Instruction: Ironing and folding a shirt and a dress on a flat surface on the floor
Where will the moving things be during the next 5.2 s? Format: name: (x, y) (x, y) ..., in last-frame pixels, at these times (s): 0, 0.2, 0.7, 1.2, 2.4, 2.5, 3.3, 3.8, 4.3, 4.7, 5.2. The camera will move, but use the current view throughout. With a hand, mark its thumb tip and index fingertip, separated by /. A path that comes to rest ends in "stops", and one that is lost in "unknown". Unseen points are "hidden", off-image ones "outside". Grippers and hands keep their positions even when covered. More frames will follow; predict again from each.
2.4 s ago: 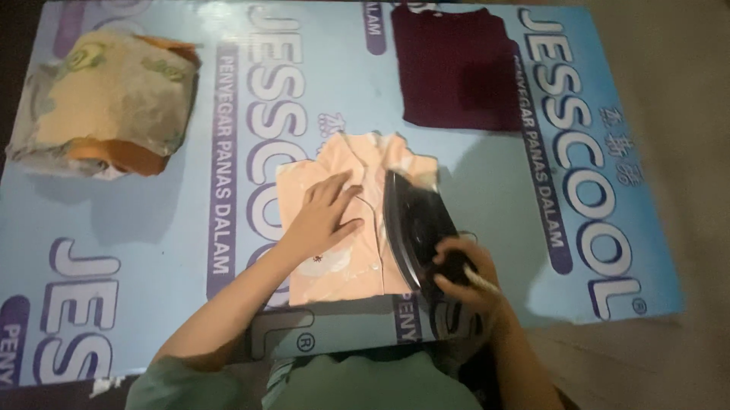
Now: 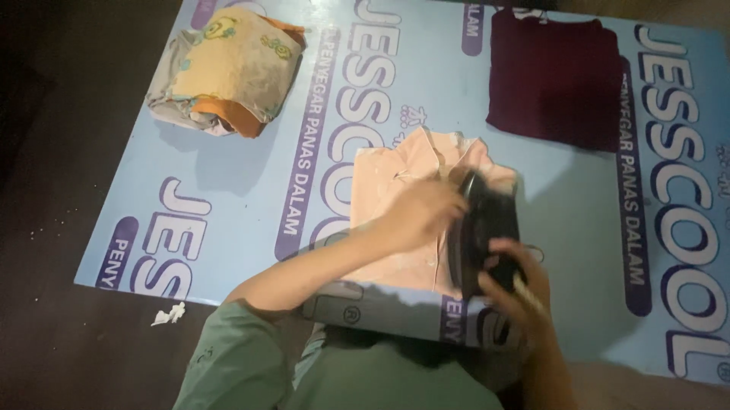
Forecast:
black clothes iron: (484, 236) (481, 261) (484, 260) (487, 206) (526, 204) (568, 207) (633, 273) stops
peach floral collared shirt: (429, 222) (429, 222) (429, 222) (429, 222) (429, 222) (429, 222) (429, 222) (431, 223) (447, 205) (616, 33) (558, 82)
left hand: (456, 222)/(466, 215) (432, 200)/(440, 180) (430, 202)/(439, 181) (432, 203)/(440, 180) (433, 204)/(443, 182) (433, 203)/(443, 182) (397, 175)/(395, 147) (383, 243)/(363, 225) (411, 192)/(410, 140) outside (500, 93)/(502, 68)
right hand: (483, 280)/(493, 248) (484, 307)/(490, 276) (488, 304)/(491, 271) (482, 240)/(499, 206) (580, 181)/(551, 186) (639, 194)/(605, 191) (683, 333)/(672, 297) (505, 285)/(531, 279) (519, 259)/(508, 264) (511, 262)/(508, 260) (500, 266)/(507, 262)

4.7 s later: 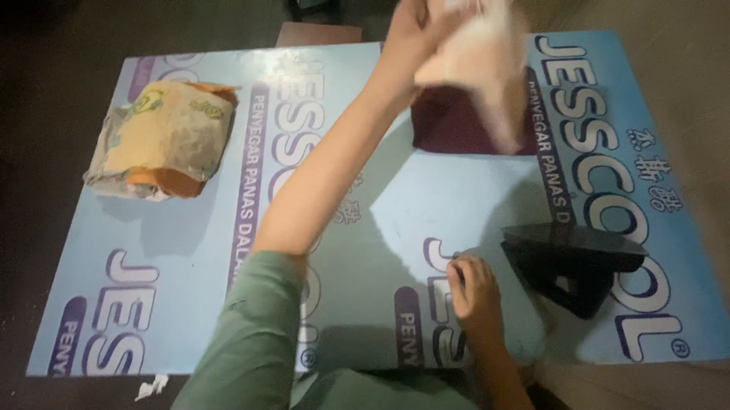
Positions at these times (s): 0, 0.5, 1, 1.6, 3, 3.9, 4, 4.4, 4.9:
peach floral collared shirt: (479, 55) (471, 95) (466, 99) stops
cream and orange teddy-bear dress: (163, 180) (163, 180) (163, 180) (171, 180) (293, 153) (346, 278) (349, 279) (369, 284) (372, 285)
left hand: (461, 17)/(446, 7) (423, 113)/(421, 90) (346, 145)/(348, 119) (134, 153)/(125, 158) (255, 173)/(250, 161) (385, 394)/(391, 384) (388, 394)/(386, 387) (360, 334)/(348, 320) (369, 333)/(351, 303)
right hand: (451, 271)/(451, 270) (447, 276)/(453, 272) (449, 275)/(456, 269) (448, 271)/(456, 266) (442, 266)/(453, 264) (370, 305)/(354, 285) (371, 299)/(353, 276) (396, 297)/(396, 265) (435, 195)/(431, 189)

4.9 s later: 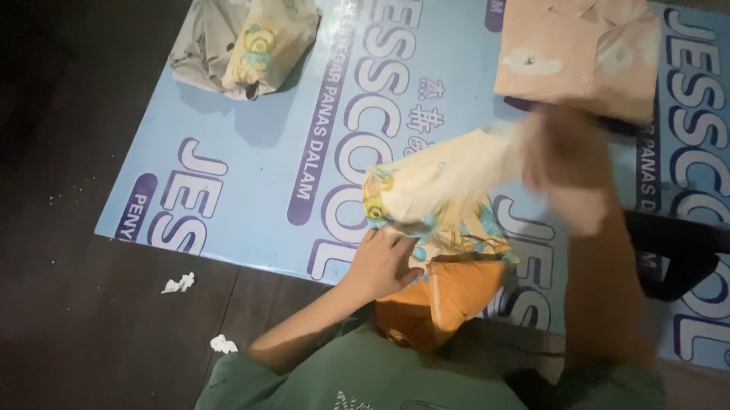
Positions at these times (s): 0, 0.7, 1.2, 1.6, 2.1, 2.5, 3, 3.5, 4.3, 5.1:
cream and orange teddy-bear dress: (437, 228) (431, 180) (437, 188) (444, 189) (494, 181) (535, 187) (435, 150) (428, 161) stops
left hand: (421, 273)/(411, 240) (414, 245)/(429, 210) (425, 153)/(449, 122) (463, 93)/(478, 85) unknown
right hand: (538, 146)/(536, 139) (445, 245)/(434, 214) (480, 240)/(491, 220) (511, 338)/(492, 320) (667, 308)/(659, 301) (539, 367)/(514, 346) (400, 236)/(395, 209) (379, 263)/(374, 214) (517, 157)/(530, 143) (542, 164)/(544, 145)

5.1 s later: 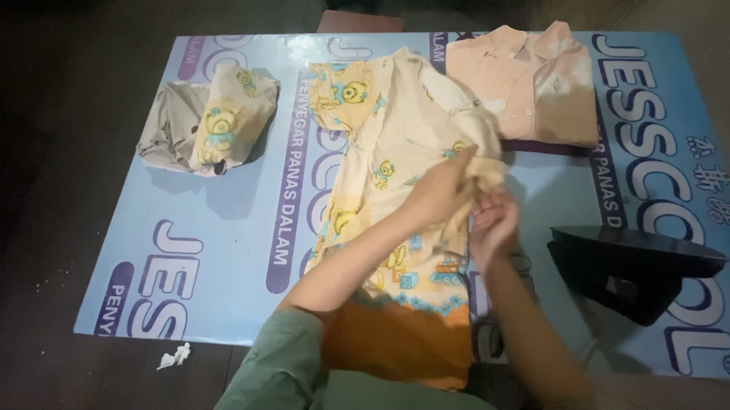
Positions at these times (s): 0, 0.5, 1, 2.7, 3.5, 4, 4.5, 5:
cream and orange teddy-bear dress: (397, 211) (418, 225) (408, 228) (379, 184) (395, 215) (401, 215) (397, 215) (414, 198)
left hand: (474, 191)/(481, 154) (389, 126)/(365, 92) (393, 142)/(379, 135) (299, 281)/(250, 263) (246, 373)/(238, 364) (247, 346)/(229, 364) (264, 168)/(264, 167) (298, 58)/(291, 57)
right hand: (499, 197)/(498, 180) (484, 212)/(489, 203) (467, 280)/(467, 253) (420, 316)/(394, 293) (605, 361)/(566, 335) (586, 406)/(566, 385) (524, 168)/(518, 164) (561, 48)/(550, 53)

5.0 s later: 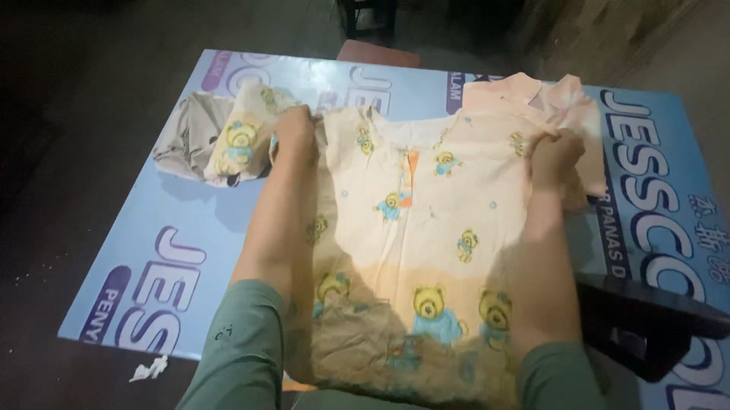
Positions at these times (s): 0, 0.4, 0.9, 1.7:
cream and orange teddy-bear dress: (411, 262) (410, 275) (401, 276) (401, 276)
left hand: (310, 120)/(304, 118) (334, 133)/(322, 118) (399, 190)/(389, 168) (403, 204)/(391, 178)
right hand: (556, 134)/(546, 137) (500, 150)/(522, 143) (407, 227)/(418, 200) (638, 395)/outside

